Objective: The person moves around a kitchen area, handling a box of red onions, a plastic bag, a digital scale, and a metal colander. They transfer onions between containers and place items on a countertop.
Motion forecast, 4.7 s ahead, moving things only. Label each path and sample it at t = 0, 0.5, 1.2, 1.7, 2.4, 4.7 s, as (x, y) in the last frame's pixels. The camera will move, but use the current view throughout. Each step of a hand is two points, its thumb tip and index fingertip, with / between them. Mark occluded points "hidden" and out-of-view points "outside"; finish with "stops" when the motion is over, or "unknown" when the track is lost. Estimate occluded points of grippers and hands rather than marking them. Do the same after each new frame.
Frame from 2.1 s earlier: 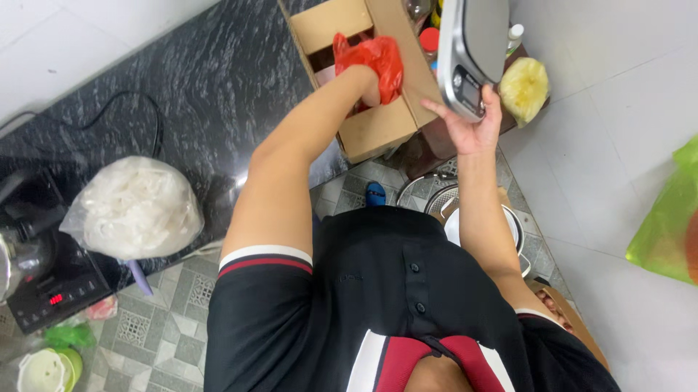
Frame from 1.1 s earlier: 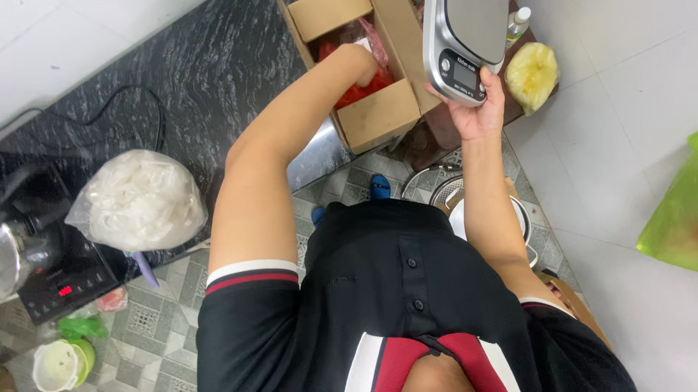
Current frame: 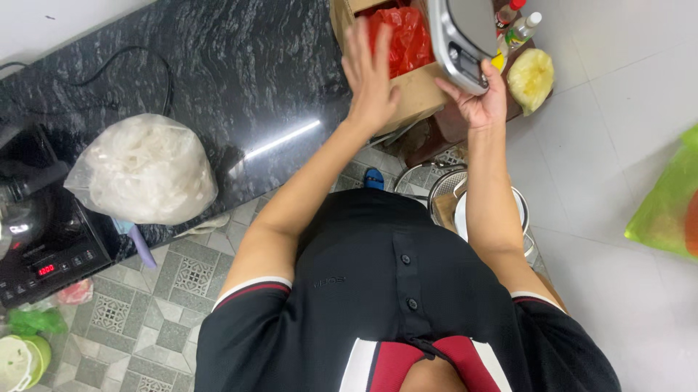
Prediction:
silver digital kitchen scale: (461, 26) (431, 30) (425, 39) (397, 34) (394, 57) (421, 88)
small cardboard box with flaps: (393, 52) (386, 53) (377, 60) (392, 71) (394, 87) (423, 96)
left hand: (392, 87)/(389, 46) (410, 107)/(403, 81) (394, 94)/(391, 64) (384, 104)/(366, 75) (408, 116)/(353, 66) (434, 108)/(408, 78)
right hand: (488, 60)/(469, 49) (467, 66)/(453, 60) (455, 71)/(443, 63) (431, 43)/(423, 43) (419, 97)/(432, 45) (450, 102)/(463, 77)

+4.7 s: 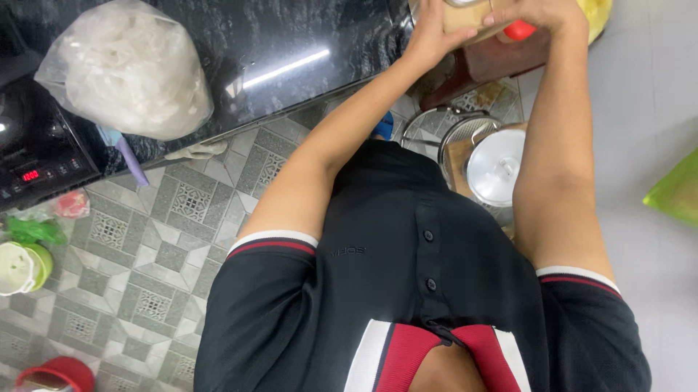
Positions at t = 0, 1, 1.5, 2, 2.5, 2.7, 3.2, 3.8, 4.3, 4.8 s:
silver digital kitchen scale: (464, 2) outside stops
small cardboard box with flaps: (464, 15) outside stops
clear plastic bag with white contents: (129, 70) (125, 98) (124, 111) (119, 128) stops
right hand: (494, 27)/outside (299, 84)/(290, 50) (287, 114)/(275, 96) (303, 138)/(300, 98) (335, 215)/(337, 180) (328, 231)/(328, 199) (291, 229)/(297, 202) (320, 286)/(337, 272) (364, 364)/(372, 356) outside

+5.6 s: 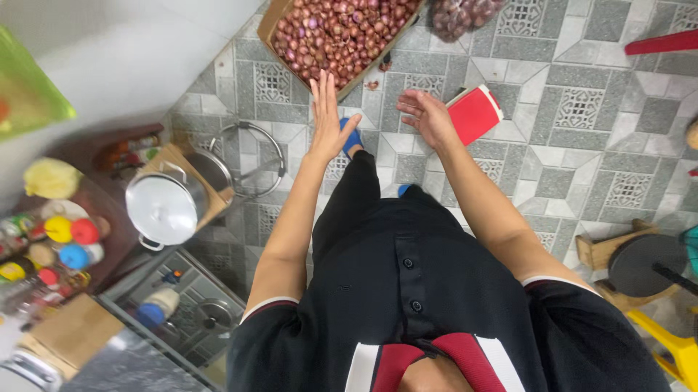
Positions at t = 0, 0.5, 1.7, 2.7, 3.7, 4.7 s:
large cardboard box of red onions: (340, 33) (340, 33) (350, 42) (357, 48) (373, 87) (248, 97)
left hand: (361, 117)/(329, 76) (345, 50)/(326, 20) outside outside (287, 60)/(309, 63) (184, 176)/(193, 151)
right hand: (421, 94)/(407, 93) (411, 49)/(392, 54) (412, 54)/(405, 51) (391, 60)/(387, 60) (437, 65)/(425, 69) (214, 41)/(218, 58)

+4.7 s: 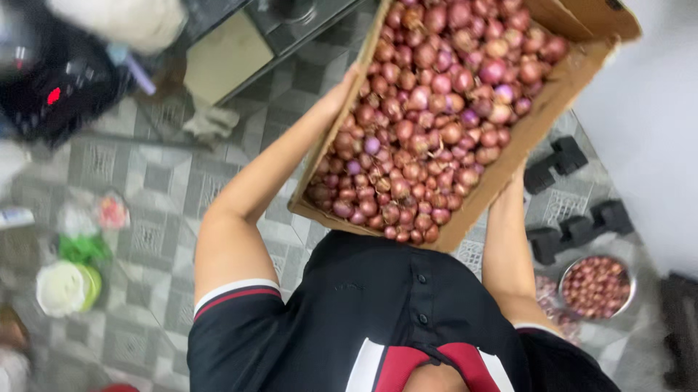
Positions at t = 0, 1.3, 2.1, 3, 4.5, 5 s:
clear plastic bag with white contents: (125, 16) (125, 16) (125, 16) (125, 16) (125, 16) (100, 74)
large cardboard box of red onions: (436, 114) (209, 7) (192, 14) outside outside outside
left hand: (369, 54)/(396, 63) outside outside/(127, 14) outside (69, 18)/(56, 15) (38, 38)/(8, 62)
right hand: (518, 109)/(495, 104) outside (209, 56)/(201, 64) (176, 17)/(159, 23) outside (210, 9)/outside

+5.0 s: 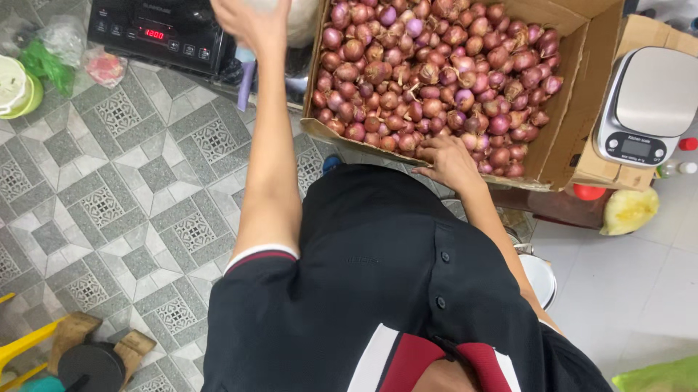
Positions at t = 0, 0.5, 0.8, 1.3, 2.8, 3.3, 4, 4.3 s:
clear plastic bag with white contents: (278, 13) (278, 0) (283, 21) (275, 44) (278, 39) stops
left hand: (280, 1)/outside outside (293, 33)/(283, 12) (292, 68)/(286, 42) (416, 97)/(428, 62) (397, 83)/(411, 60) (431, 119)/(425, 79) (431, 116)/(424, 78)
right hand: (417, 174)/(419, 158) (414, 170)/(419, 154) (415, 168)/(419, 153) (414, 173)/(419, 154) (467, 120)/(479, 86) (463, 118)/(470, 89) (450, 133)/(459, 88) (450, 132)/(460, 86)

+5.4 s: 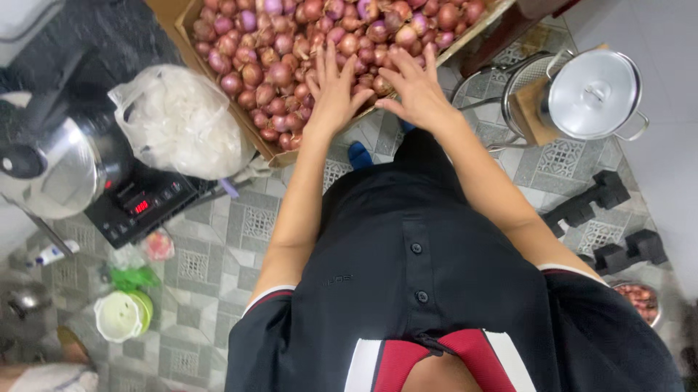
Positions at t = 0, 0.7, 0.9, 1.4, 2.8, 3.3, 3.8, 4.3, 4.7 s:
metal colander of red onions: (635, 303) (635, 303) (635, 303) (635, 303) (635, 303) (613, 310) (610, 310) (663, 324) outside
left hand: (371, 95)/(354, 57) (512, 182)/(531, 125) (564, 260)/(610, 215) (602, 364)/(668, 355) (689, 340)/(697, 326) (654, 290)/(641, 284) (660, 280)/(644, 288) (696, 282)/(664, 276) (691, 276)/(651, 273)
right hand: (378, 106)/(380, 69) (496, 196)/(534, 167) (559, 258)/(610, 245) (590, 370)/(620, 379) (638, 367)/(636, 364) (591, 331)/(595, 333) (583, 332)/(588, 335) (634, 362)/(647, 361) outside

